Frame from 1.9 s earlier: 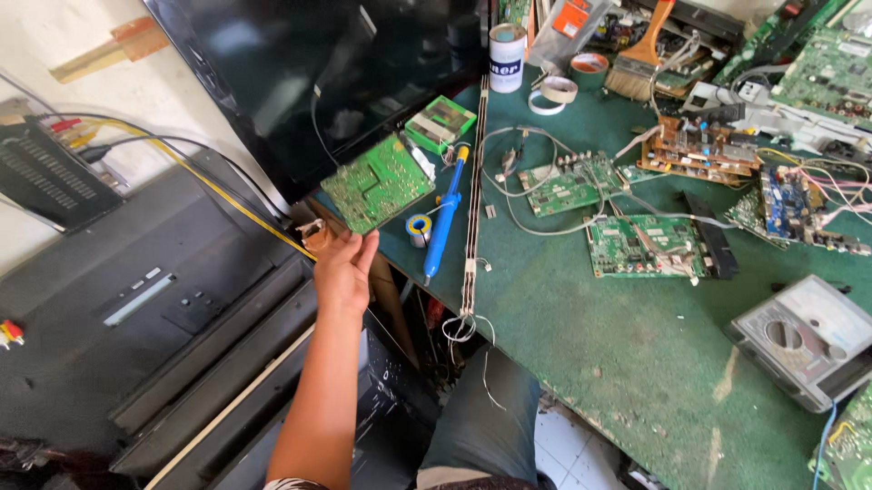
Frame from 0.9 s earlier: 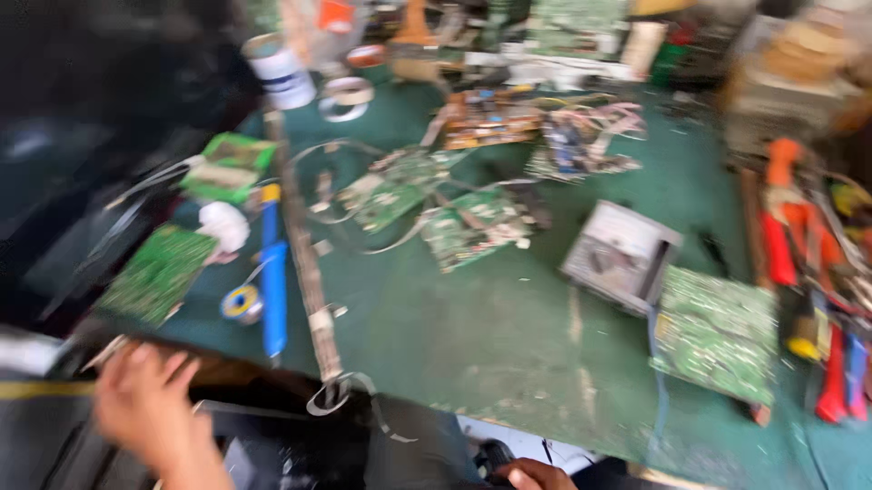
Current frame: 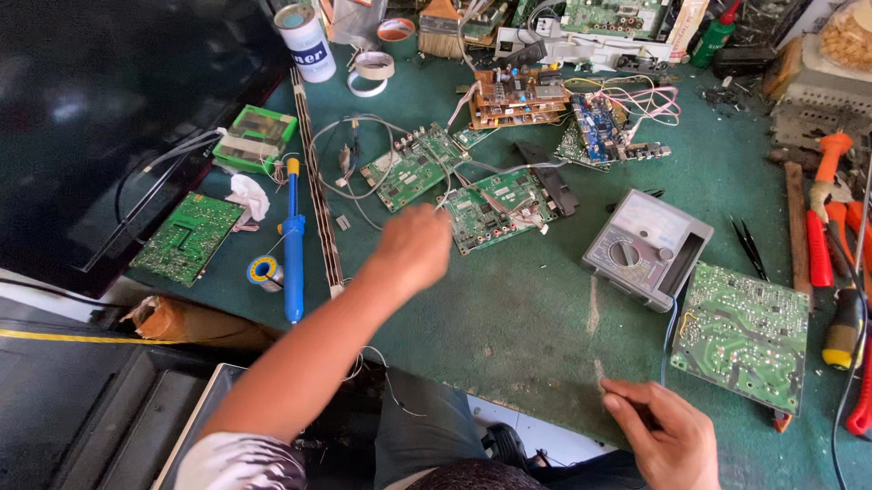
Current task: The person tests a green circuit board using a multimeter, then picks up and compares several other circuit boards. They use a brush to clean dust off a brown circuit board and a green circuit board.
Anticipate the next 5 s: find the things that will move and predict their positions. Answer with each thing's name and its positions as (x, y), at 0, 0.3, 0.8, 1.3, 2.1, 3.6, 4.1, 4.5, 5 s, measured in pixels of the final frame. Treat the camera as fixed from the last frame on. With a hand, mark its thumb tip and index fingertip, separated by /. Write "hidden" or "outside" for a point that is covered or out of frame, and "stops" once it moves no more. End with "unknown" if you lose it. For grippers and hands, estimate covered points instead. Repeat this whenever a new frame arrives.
green main board with RCA jacks: (414, 166) (414, 166) (414, 166) (414, 166) (429, 170) (496, 216) (495, 193) (493, 196) (527, 249)
gray cable: (443, 199) (418, 212) (291, 85) (339, 61) hidden hidden hidden hidden hidden
left hand: (424, 240)/(436, 233) (401, 224)/(405, 224) (279, 87)/(276, 84) (330, 117)/(276, 57) (466, 142)/(433, 104) (504, 249)/(509, 150) (516, 227)/(505, 129) (517, 229)/(498, 130) (557, 245)/(517, 175)
right hand: (608, 400)/(604, 387) (611, 402)/(607, 389) (619, 404)/(613, 392) (622, 396)/(616, 387) (634, 387)/(625, 379) (614, 399)/(610, 387) (617, 401)/(612, 390) (659, 400)/(646, 389) (617, 393)/(615, 384)

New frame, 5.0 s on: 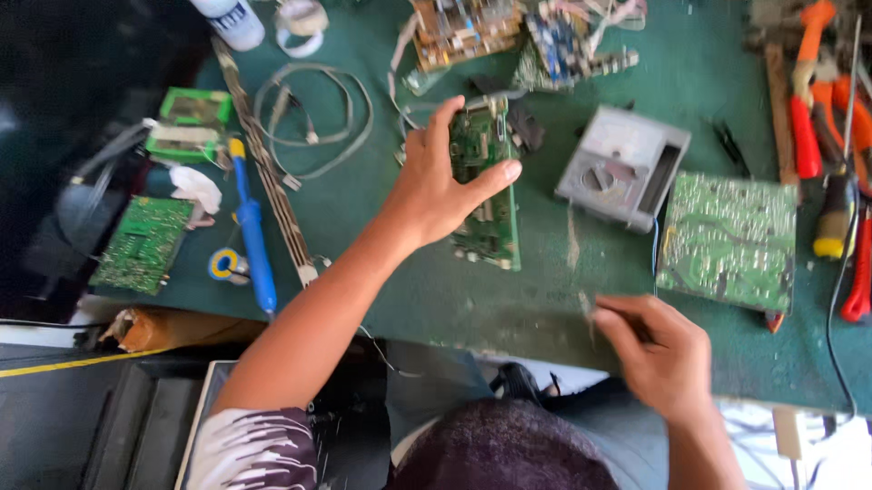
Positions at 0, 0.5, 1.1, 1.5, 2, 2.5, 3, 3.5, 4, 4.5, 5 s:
green main board with RCA jacks: (484, 184) (544, 264) (528, 280) (531, 282) (532, 287) (530, 292) (531, 297) (549, 295) (540, 290) stops
green main board with black bracket: (518, 129) (518, 129) (518, 129) (518, 129) (518, 129) (518, 129) (518, 129) (518, 129) (486, 153) (488, 160) (450, 167)
left hand: (510, 172)/(460, 101) (468, 267)/(464, 231) (457, 294)/(450, 257) (465, 296)/(456, 259) (467, 304)/(458, 264) (465, 309)/(454, 269) (468, 315)/(458, 273) (446, 244)/(456, 225) (446, 186)/(405, 125) (452, 194)/(409, 146) (385, 153)/(385, 149)
right hand: (601, 315)/(599, 306) (628, 287)/(624, 275) (614, 289)/(626, 256) (612, 283)/(622, 255) (612, 283)/(622, 256) (612, 287)/(620, 257) (612, 290)/(623, 259) (624, 293)/(641, 267) (621, 294)/(635, 259) stops

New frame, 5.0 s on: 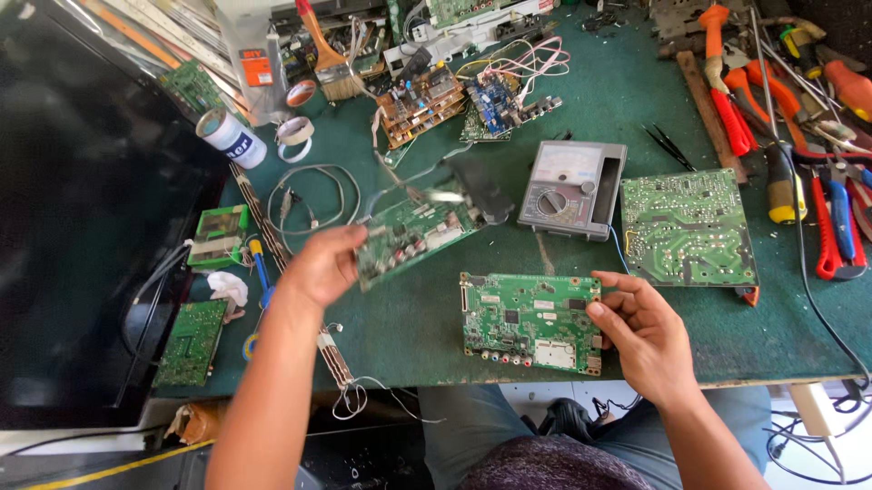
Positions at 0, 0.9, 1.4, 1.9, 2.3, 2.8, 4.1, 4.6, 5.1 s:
green main board with RCA jacks: (531, 321) (541, 325) (561, 293) (605, 244) (591, 243) (587, 240) (522, 280) (500, 333) (506, 358)
green main board with black bracket: (425, 229) (388, 167) (412, 228) (461, 258) (473, 256) (471, 250) (432, 250) (442, 246) (454, 253)
left hand: (369, 229)/(370, 226) (430, 237)/(407, 229) (441, 281)/(435, 274) (484, 330)/(484, 329) (415, 237)/(414, 221) (419, 241)/(417, 220) (405, 290)/(386, 272) (410, 295)/(396, 273) (412, 298)/(401, 276)
right hand: (593, 310)/(597, 275) (605, 304)/(604, 275) (640, 298)/(646, 268) (668, 288)/(686, 268) (659, 279)/(684, 260) (667, 272)/(690, 250) (524, 334)/(513, 320) (482, 397)/(477, 389) (533, 410)/(521, 430)

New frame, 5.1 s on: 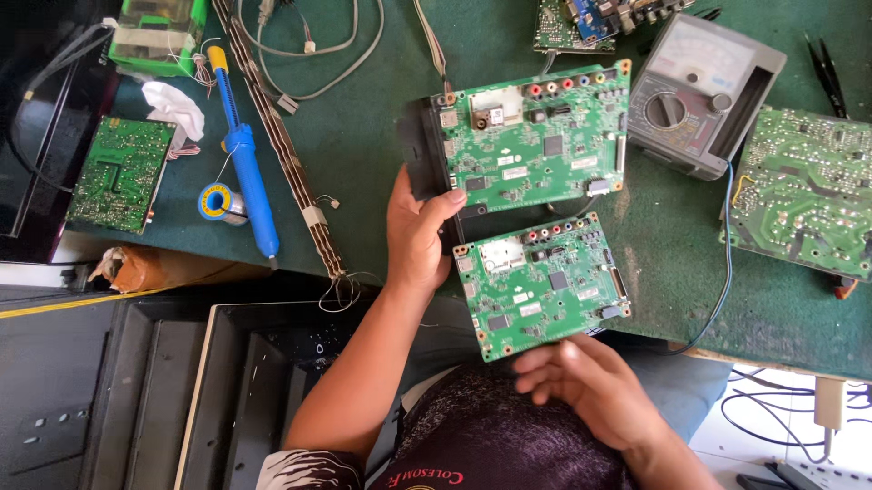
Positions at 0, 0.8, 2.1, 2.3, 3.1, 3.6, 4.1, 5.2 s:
green main board with RCA jacks: (541, 284) (546, 330) (557, 293) (558, 292) (566, 298) (596, 297) (598, 291) (591, 283)
green main board with black bracket: (525, 143) (524, 149) (527, 155) (526, 157) (535, 157) (538, 158) (542, 162) (382, 77)
left hand: (457, 191)/(444, 156) (459, 197)/(450, 160) (460, 199)/(454, 159) (457, 198)/(450, 158) (469, 199)/(462, 159) (446, 171)/(458, 145) (463, 173)/(474, 181) (313, 161)/(325, 139)
right hand: (562, 349)/(536, 362) (582, 373)/(570, 382) (584, 342)/(576, 368) (584, 340)/(573, 372) (597, 345)/(588, 377) (644, 340)/(606, 368) (651, 337)/(625, 376) (573, 188)/(592, 182)

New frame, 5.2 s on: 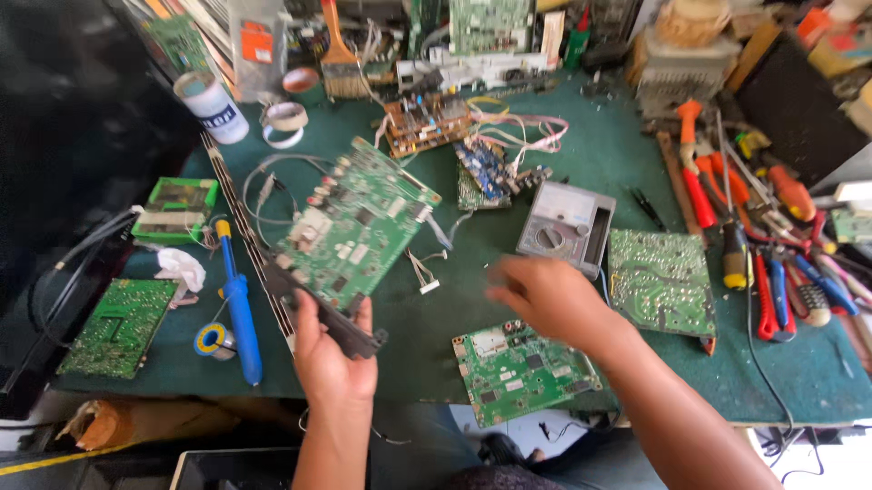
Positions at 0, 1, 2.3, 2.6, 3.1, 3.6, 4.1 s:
green main board with black bracket: (350, 235) (351, 185) (441, 216) (412, 241) (352, 256) (188, 274) (92, 326)
small tan power board with green underside: (477, 191) (475, 181) (500, 232) (453, 253) (380, 250) (261, 268) hidden
left hand: (300, 296)/(309, 280) (339, 264)/(346, 244) (394, 341)/(401, 342) (390, 319)/(432, 320) (329, 322)/(355, 293) (162, 356)/(150, 338) (50, 351)/(29, 403)
right hand: (492, 295)/(505, 290) (475, 8)/(477, 15) (505, 100)/(491, 136) (417, 48)/(414, 92) (418, 59)/(393, 95) (489, 249)/(476, 222) (552, 410)/(502, 320)

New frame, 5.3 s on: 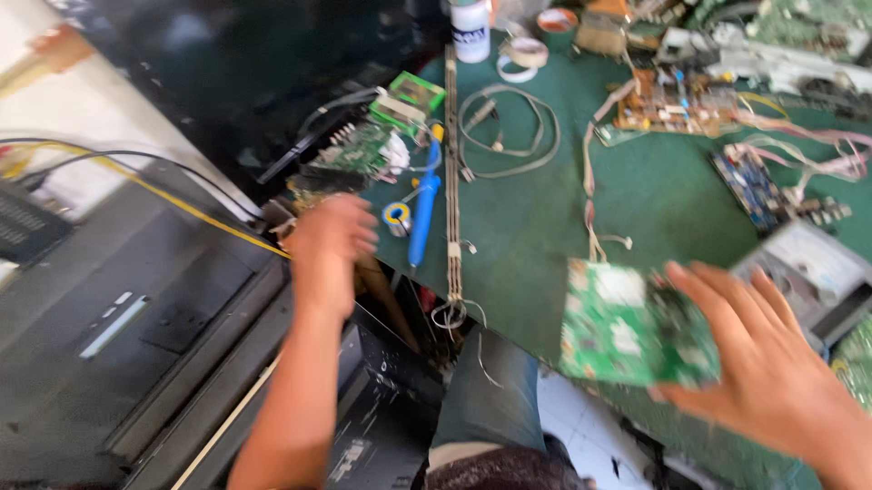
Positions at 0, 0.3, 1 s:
green main board with RCA jacks: (638, 324) (572, 286) (329, 155)
left hand: (350, 213)/(365, 207) (516, 312)/(519, 308) (304, 172)/(306, 182)
right hand: (659, 393)/(669, 270) (597, 347)/(601, 234) (649, 407)/(696, 354)

